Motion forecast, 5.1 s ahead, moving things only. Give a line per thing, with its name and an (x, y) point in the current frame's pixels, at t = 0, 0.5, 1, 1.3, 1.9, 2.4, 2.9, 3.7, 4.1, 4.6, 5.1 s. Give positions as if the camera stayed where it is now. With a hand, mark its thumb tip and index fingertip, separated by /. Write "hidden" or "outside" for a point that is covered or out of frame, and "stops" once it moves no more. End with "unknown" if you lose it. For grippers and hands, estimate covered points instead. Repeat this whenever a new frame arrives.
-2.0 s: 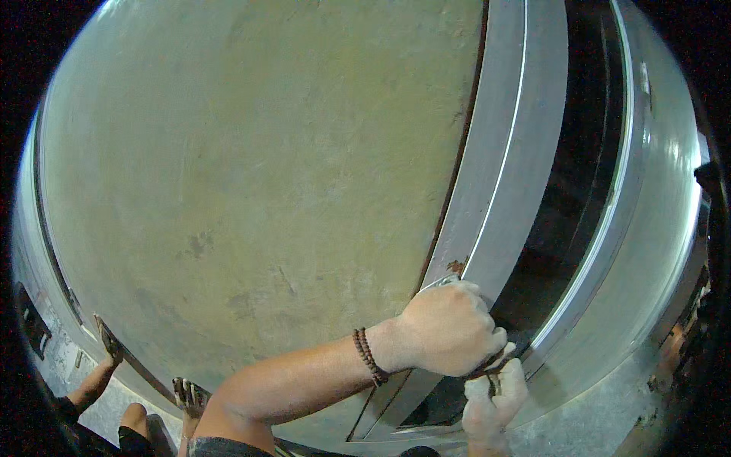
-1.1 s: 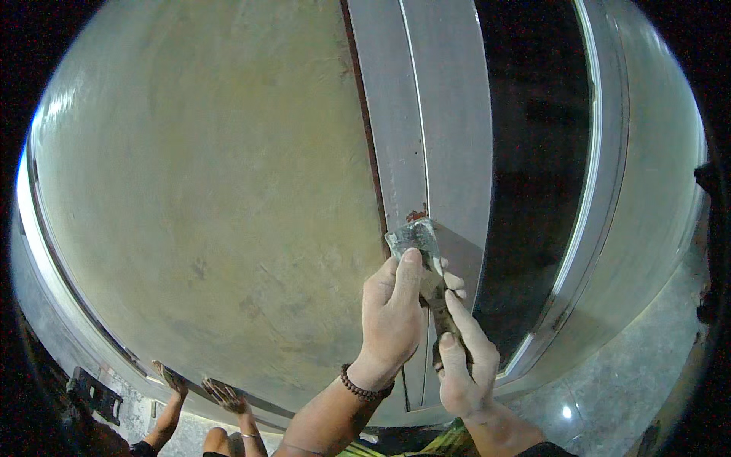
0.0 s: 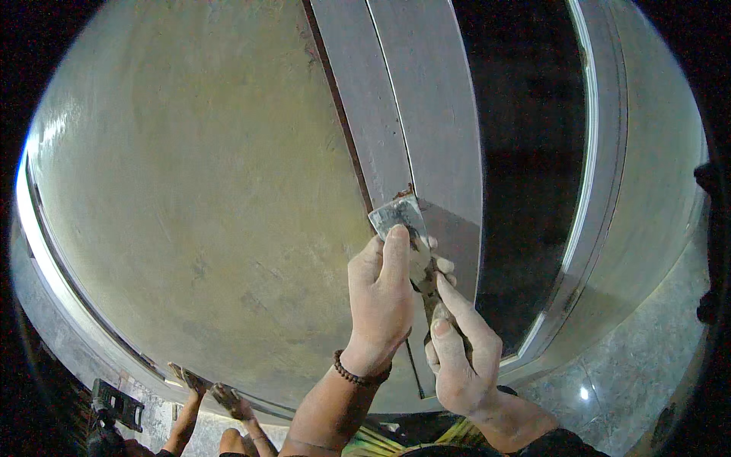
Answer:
metal putty knife: (421, 274) (426, 259) (435, 260) (454, 262) (428, 249) (430, 241) (443, 257) (448, 336) (487, 376) (516, 375) (483, 348)
left hand: (397, 224)/(421, 239) (397, 213)/(425, 228) (410, 210)/(435, 227) (426, 210)/(453, 225) (400, 201)/(428, 213) (407, 201)/(432, 214) (411, 194)/(440, 208) (424, 323)/(429, 335) (392, 225)/(377, 162) (438, 336)/(429, 297) (445, 333)/(465, 321)
right hand: (446, 322)/(437, 272) (447, 317)/(436, 269) (457, 311)/(445, 263) (479, 311)/(465, 264) (451, 292)/(435, 253) (456, 290)/(443, 253) (466, 284)/(443, 255) (472, 360)/(457, 342) (502, 402)/(498, 401) (522, 398)/(525, 390) (503, 370)/(485, 353)

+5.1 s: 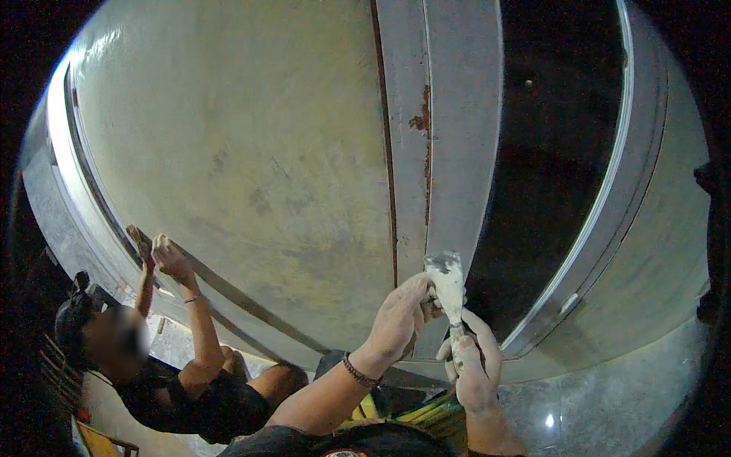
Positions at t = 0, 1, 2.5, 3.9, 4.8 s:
metal putty knife: (452, 306) (453, 253) (453, 261) (432, 259) (429, 261)
left hand: (420, 279)/(444, 276) (419, 219)/(449, 226) (424, 223)/(450, 231) (404, 219)/(426, 227) (405, 221)/(424, 229)
right hand: (465, 335)/(454, 314) (475, 279)/(468, 262) (474, 282)/(464, 264) (451, 287)/(442, 269) (446, 286)/(438, 266)

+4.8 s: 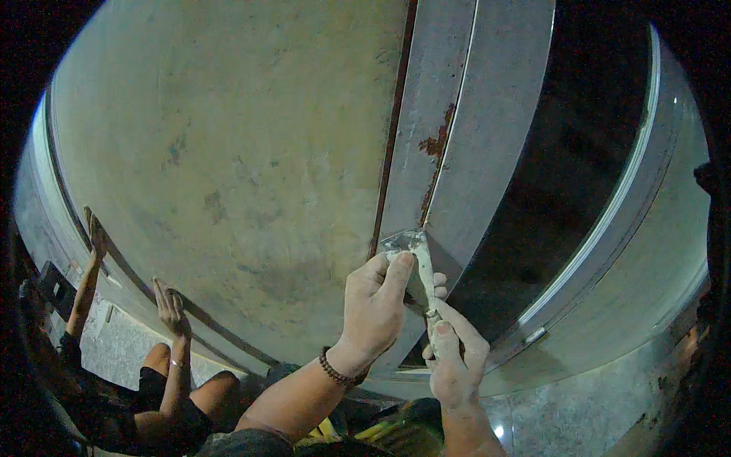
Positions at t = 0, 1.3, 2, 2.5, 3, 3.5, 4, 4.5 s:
metal putty knife: (425, 294) (412, 284) (416, 276) (415, 273) (409, 266) (412, 267) (407, 264) (406, 260)
left hand: (406, 251)/(422, 259) (395, 237)/(414, 249) (403, 216)/(420, 236) (403, 209)/(419, 230) (397, 205)/(411, 223) (400, 207)/(414, 225) (396, 208)/(408, 226) (395, 200)/(408, 224)
right hand: (440, 321)/(430, 298) (427, 318)/(417, 295) (433, 305)/(420, 282) (434, 297)/(421, 275) (427, 301)/(411, 277) stops

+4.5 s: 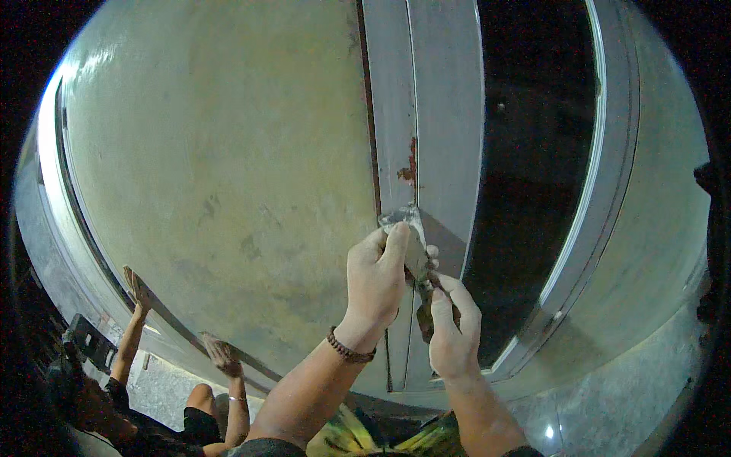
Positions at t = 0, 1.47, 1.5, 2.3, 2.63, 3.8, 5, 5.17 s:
metal putty knife: (418, 270) (461, 325) (459, 333) (453, 374) (431, 350) (382, 325) stops
left hand: (401, 224)/(415, 241) (376, 228)/(376, 194) (377, 218)/(373, 172) (400, 415)/(406, 401) (397, 385)/(407, 372) (375, 353)/(378, 338) (373, 352)/(369, 339) (374, 353)/(375, 337)
right hand: (438, 298)/(428, 280) (460, 349)/(457, 335) (460, 357)/(458, 345) (455, 394)/(452, 384) (428, 370)/(426, 359) (397, 300)/(377, 309) stops

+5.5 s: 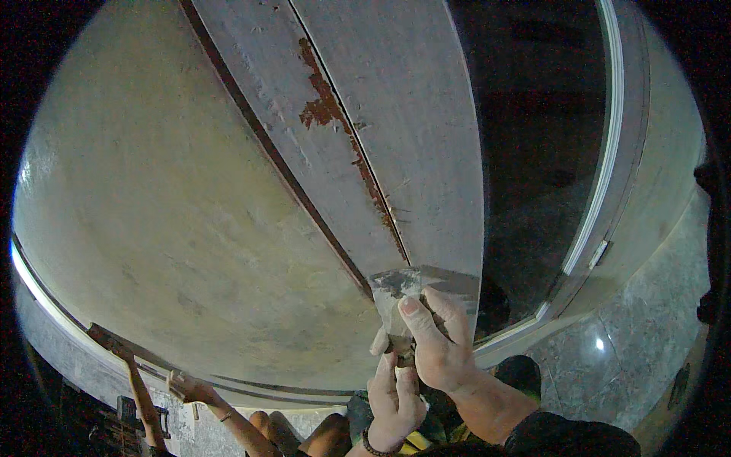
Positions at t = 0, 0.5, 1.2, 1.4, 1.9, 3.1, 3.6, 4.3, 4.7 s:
metal putty knife: (400, 328) (399, 333) (397, 326) (399, 327) (395, 318) (391, 306) (403, 283) (415, 241) (404, 221)
left hand: (404, 368)/(401, 350) (409, 376)/(392, 354) (406, 373)/(387, 353) (408, 372)/(392, 349) (400, 363)/(394, 339) (397, 347)/(383, 310) (414, 326)/(396, 283) (420, 300)/(400, 250) (416, 288)/(408, 244)
right hand: (401, 311)/(390, 316) (399, 304)/(387, 312) (397, 313)/(387, 314) (398, 303)/(389, 308) (395, 286)/(382, 295) (396, 263)/(378, 274) (403, 233)/(384, 251) (406, 181)/(393, 203) (389, 163)/(369, 195)

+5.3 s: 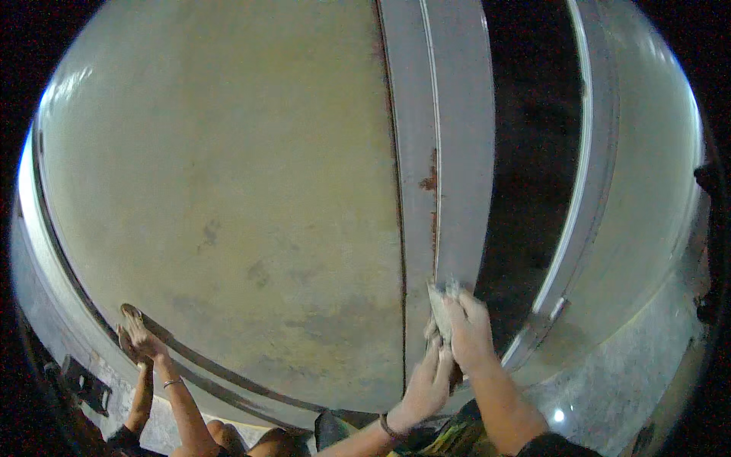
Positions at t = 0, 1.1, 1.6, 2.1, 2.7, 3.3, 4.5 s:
metal putty knife: (443, 320) (415, 361) (411, 395) (400, 328) (410, 299) (408, 295) (404, 276)
left hand: (448, 348)/(439, 325) (396, 369)/(401, 368) (379, 382)/(387, 383) (379, 303)/(397, 313) (394, 273)/(404, 291) (389, 269)/(402, 290) (379, 244)/(395, 267)
right hand: (447, 297)/(432, 305) (442, 384)/(441, 369) (425, 409)/(419, 390) (421, 366)/(413, 326) (427, 332)/(422, 295) (423, 329)/(420, 293) (418, 312)/(413, 271)

